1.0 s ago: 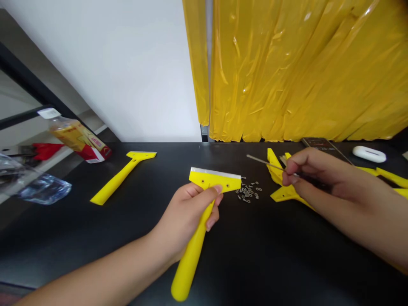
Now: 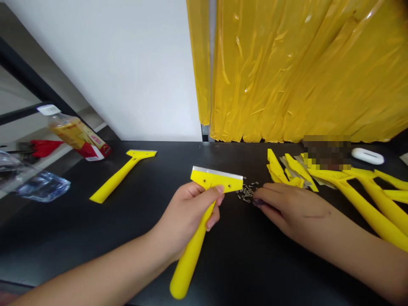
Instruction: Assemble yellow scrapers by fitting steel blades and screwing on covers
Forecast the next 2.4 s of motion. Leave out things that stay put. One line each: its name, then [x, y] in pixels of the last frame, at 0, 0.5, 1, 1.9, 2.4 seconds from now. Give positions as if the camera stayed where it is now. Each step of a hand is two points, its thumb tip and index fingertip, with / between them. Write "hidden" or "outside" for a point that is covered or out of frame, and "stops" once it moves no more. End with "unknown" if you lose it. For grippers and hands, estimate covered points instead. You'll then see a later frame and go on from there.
small red-handled screwdriver: [260, 202] [294, 171] [283, 179] [288, 181] [292, 179]
right hand: [263, 202]/[258, 208] [281, 174]/[281, 173] [270, 184]/[269, 185] [276, 186]/[276, 187] [280, 187]/[280, 186]

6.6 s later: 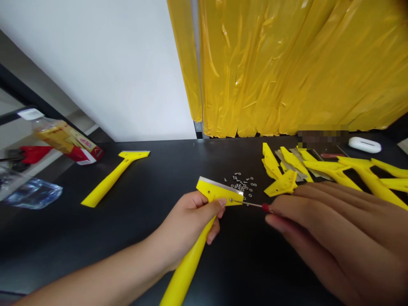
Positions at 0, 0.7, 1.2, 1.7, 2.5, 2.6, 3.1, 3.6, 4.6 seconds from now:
yellow scraper with steel blade: [203, 228] [202, 227] [203, 227] [203, 228] [203, 227] [202, 224] [202, 217] [205, 217] [229, 247]
small red-handled screwdriver: [269, 208] [269, 203] [268, 207] [268, 205] [266, 205] [265, 199] [273, 187] [275, 190] [278, 196]
small silver screw: [231, 200] [228, 198] [229, 197] [229, 198] [228, 197] [227, 194] [226, 181] [232, 185] [273, 243]
left hand: [229, 198]/[220, 219] [227, 196]/[219, 215] [227, 197]/[220, 217] [227, 198]/[220, 216] [227, 195]/[219, 213] [226, 195]/[217, 211] [218, 184]/[219, 202] [215, 181]/[225, 198] [246, 215]/[250, 247]
right hand: [278, 217]/[270, 212] [270, 217]/[277, 210] [271, 215]/[276, 219] [269, 213]/[271, 202] [271, 209]/[270, 209] [273, 205]/[269, 206] [278, 187]/[277, 187] unknown

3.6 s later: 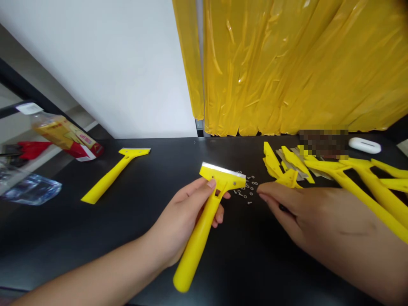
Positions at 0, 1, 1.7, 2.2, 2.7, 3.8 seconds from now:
yellow scraper with steel blade: [207, 214] [232, 244] [232, 243] [229, 238] [207, 207] [208, 208]
small red-handled screwdriver: [278, 188] [281, 194] hidden hidden [284, 173] [281, 194]
small silver screw: [235, 183] [276, 241] [275, 248] [269, 233] [240, 183] [239, 185]
left hand: [218, 179]/[227, 196] [250, 213]/[253, 244] [252, 221]/[250, 245] [247, 210]/[244, 209] [217, 175]/[217, 184] [221, 179]/[218, 185]

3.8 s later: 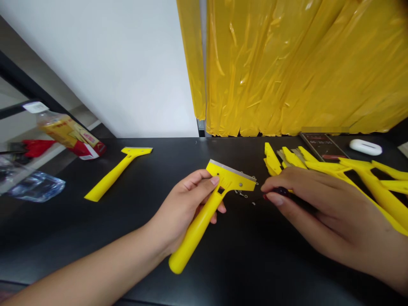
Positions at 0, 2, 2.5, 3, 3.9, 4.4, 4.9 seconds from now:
yellow scraper with steel blade: [210, 206] [224, 233] [224, 233] [224, 233] [224, 234] [221, 243] [204, 219]
small red-handled screwdriver: [282, 192] hidden [292, 204] [293, 201] [289, 215] [287, 223] [278, 212]
small silver screw: [240, 184] [262, 227] [262, 228] [262, 228] [262, 229] [258, 231] hidden
small silver screw: hidden hidden [239, 203] [239, 204] [240, 208] [241, 210] [232, 198]
left hand: [223, 177]/[219, 183] [243, 211]/[242, 215] [245, 210]/[242, 214] [243, 212]/[242, 215] [242, 213]/[240, 217] [248, 218]/[242, 221] [228, 190]/[215, 192]

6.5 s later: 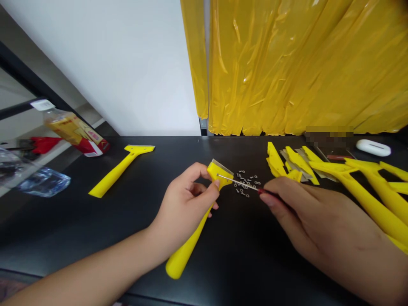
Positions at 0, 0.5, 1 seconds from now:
right hand: [266, 198]/[269, 203] [261, 200]/[263, 204] [257, 188]/[266, 222]

